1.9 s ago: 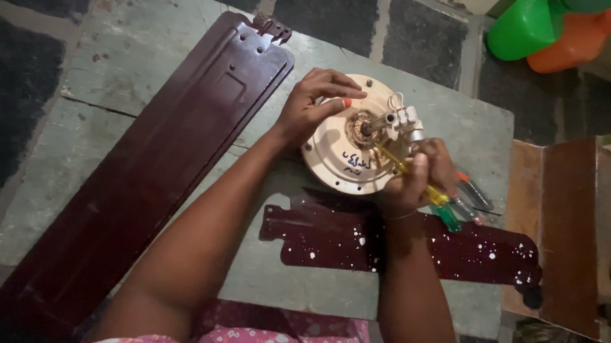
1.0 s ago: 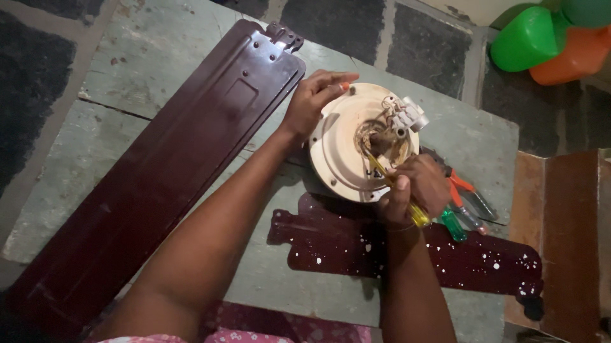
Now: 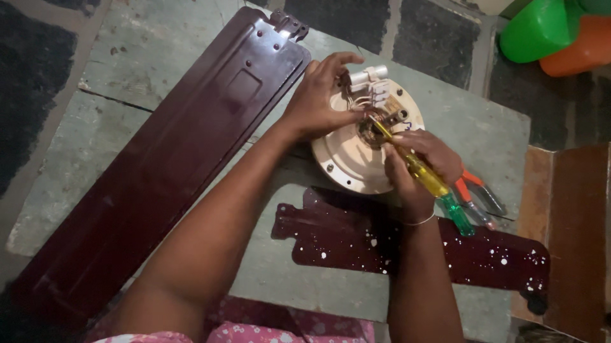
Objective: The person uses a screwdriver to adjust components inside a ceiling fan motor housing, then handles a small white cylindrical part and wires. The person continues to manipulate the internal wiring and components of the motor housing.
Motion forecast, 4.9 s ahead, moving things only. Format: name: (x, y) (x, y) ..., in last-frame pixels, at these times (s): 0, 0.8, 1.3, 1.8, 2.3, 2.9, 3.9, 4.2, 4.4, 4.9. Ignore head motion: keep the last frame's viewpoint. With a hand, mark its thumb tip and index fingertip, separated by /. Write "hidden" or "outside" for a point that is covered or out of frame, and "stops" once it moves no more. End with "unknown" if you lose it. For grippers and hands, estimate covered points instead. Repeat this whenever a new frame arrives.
small translucent yellow screwdriver: (411, 160) (422, 177) (423, 176) (425, 177) (420, 173) (411, 169) (426, 174) (423, 174) (425, 172) (419, 168)
left hand: (365, 120)/(356, 63) (376, 121)/(374, 62) (373, 120)/(363, 77) stops
right hand: (390, 145)/(399, 139) (397, 152)/(399, 152) (394, 155)/(399, 152) (398, 156)/(402, 153) (391, 154)/(397, 153) (386, 149)/(393, 150) (397, 155)/(401, 157) (395, 148)/(396, 151) (398, 154)/(400, 153) (393, 151)/(399, 152)

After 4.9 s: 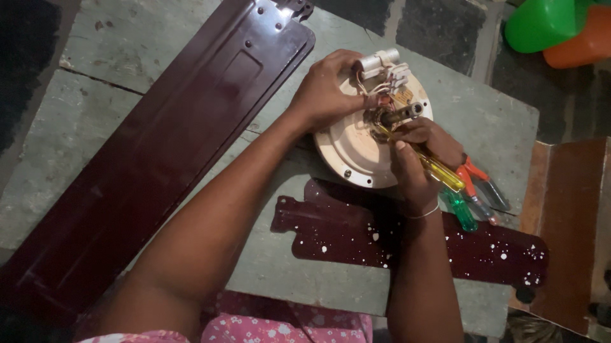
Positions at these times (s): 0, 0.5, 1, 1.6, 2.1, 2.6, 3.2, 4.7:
small translucent yellow screwdriver: (426, 162) (427, 162) (422, 162) (416, 166) (423, 171) (415, 170) (414, 171) (389, 168)
left hand: (381, 109)/(368, 67) (378, 110)/(361, 63) (378, 108)/(362, 64) (382, 109)/(364, 68) (381, 111)/(361, 68) (384, 109)/(366, 70) (383, 110)/(365, 72) (353, 77)/(361, 70)
right hand: (399, 143)/(405, 145) (403, 144)/(407, 144) (397, 141)/(401, 144) (391, 142)/(396, 138) (403, 145)/(406, 144) (395, 146)/(397, 141) (393, 148)/(397, 143) (372, 141)/(382, 139)

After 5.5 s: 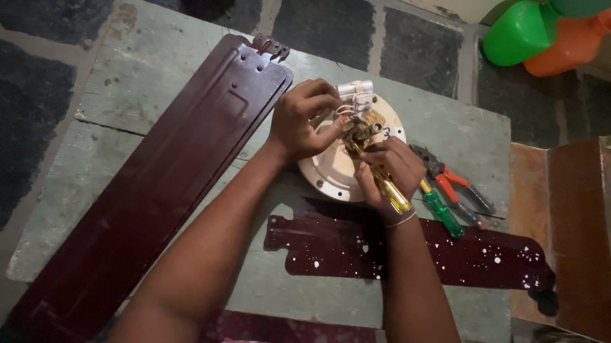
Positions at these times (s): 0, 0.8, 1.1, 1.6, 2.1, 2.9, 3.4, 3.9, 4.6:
small translucent yellow screwdriver: (384, 179) (379, 178) (380, 178) (380, 175) (377, 175) (380, 179) (379, 176) (380, 177) (398, 187)
left hand: (341, 118)/(336, 109) (341, 115)/(338, 113) (347, 119)/(340, 114) (350, 116)/(343, 114) (351, 117)/(344, 113) (350, 116)/(342, 114) (351, 116)/(342, 113) (349, 117)/(342, 115) (325, 97)/(328, 107)
right hand: (363, 161)/(369, 158) (360, 161)/(365, 158) (361, 161)/(366, 159) (360, 160)/(367, 156) (359, 157)/(365, 155) (359, 161)/(364, 158) (362, 160)/(366, 158) (362, 162)/(368, 161) (372, 171)/(380, 168)

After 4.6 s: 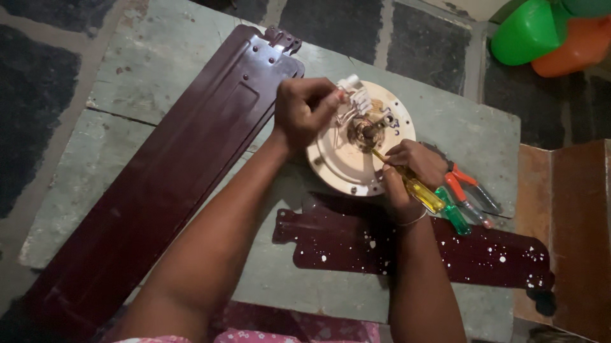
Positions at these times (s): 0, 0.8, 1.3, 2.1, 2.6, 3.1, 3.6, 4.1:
small translucent yellow screwdriver: (411, 183) (408, 182) (417, 171) (417, 166) (418, 162) (417, 164) (422, 166) (409, 167)
left hand: (339, 90)/(342, 100) (370, 145)/(369, 103) (362, 120)/(351, 102) (362, 122)/(352, 104) stops
right hand: (384, 167)/(392, 164) (386, 161)/(388, 162) (394, 152)/(394, 157) (405, 136)/(395, 157) (403, 133)/(399, 154) (403, 133)/(399, 159) (408, 134)/(402, 158) (390, 137)/(387, 156)

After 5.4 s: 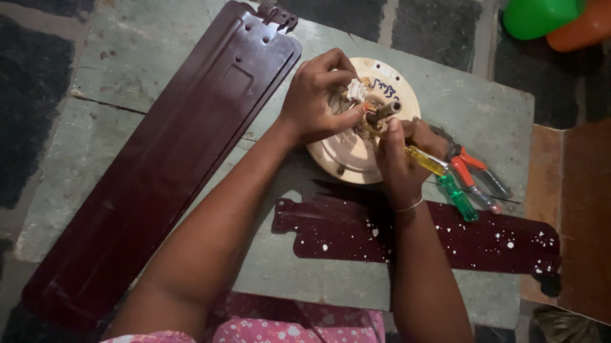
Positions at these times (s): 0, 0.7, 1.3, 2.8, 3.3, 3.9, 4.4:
small translucent yellow screwdriver: (413, 153) (420, 152) (446, 153) (440, 114) (437, 122) (423, 111) (444, 126)
left hand: (361, 107)/(350, 90) (359, 105)/(347, 91) (363, 99)/(374, 48) (366, 115)/(369, 97) (364, 115)/(372, 95) (362, 114)/(378, 88) (355, 118)/(347, 103)
right hand: (393, 120)/(390, 139) (406, 121)/(401, 144) (450, 123)/(436, 140) (435, 105)/(441, 91) (446, 124)/(446, 107) (430, 118)/(434, 112) (454, 135)/(453, 135)

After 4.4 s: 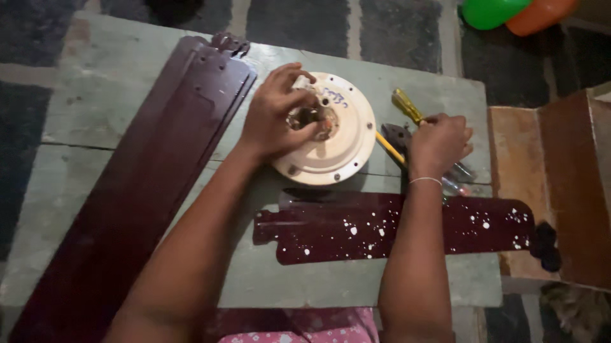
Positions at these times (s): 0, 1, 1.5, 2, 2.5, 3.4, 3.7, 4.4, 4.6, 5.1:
green-handled screwdriver with yellow shaft: (410, 166) (410, 166) (410, 166) (410, 166) (410, 166) (422, 138) (390, 151) (386, 159) stops
left hand: (320, 121)/(308, 108) (312, 124)/(305, 107) (321, 123)/(315, 105) (323, 121)/(319, 107) (319, 120)/(312, 105) (320, 126)/(320, 106) (286, 102)/(305, 78) (211, 61)/(253, 48) (217, 61)/(255, 47) (228, 62)/(259, 49)
right hand: (427, 123)/(427, 124) (411, 119)/(422, 118) (493, 113)/(477, 113) (429, 155)/(441, 138) (427, 155)/(444, 145) (420, 145)/(428, 152) (388, 158)/(399, 155) (418, 156)/(417, 114) (412, 156)/(409, 108) (407, 143)/(418, 108)

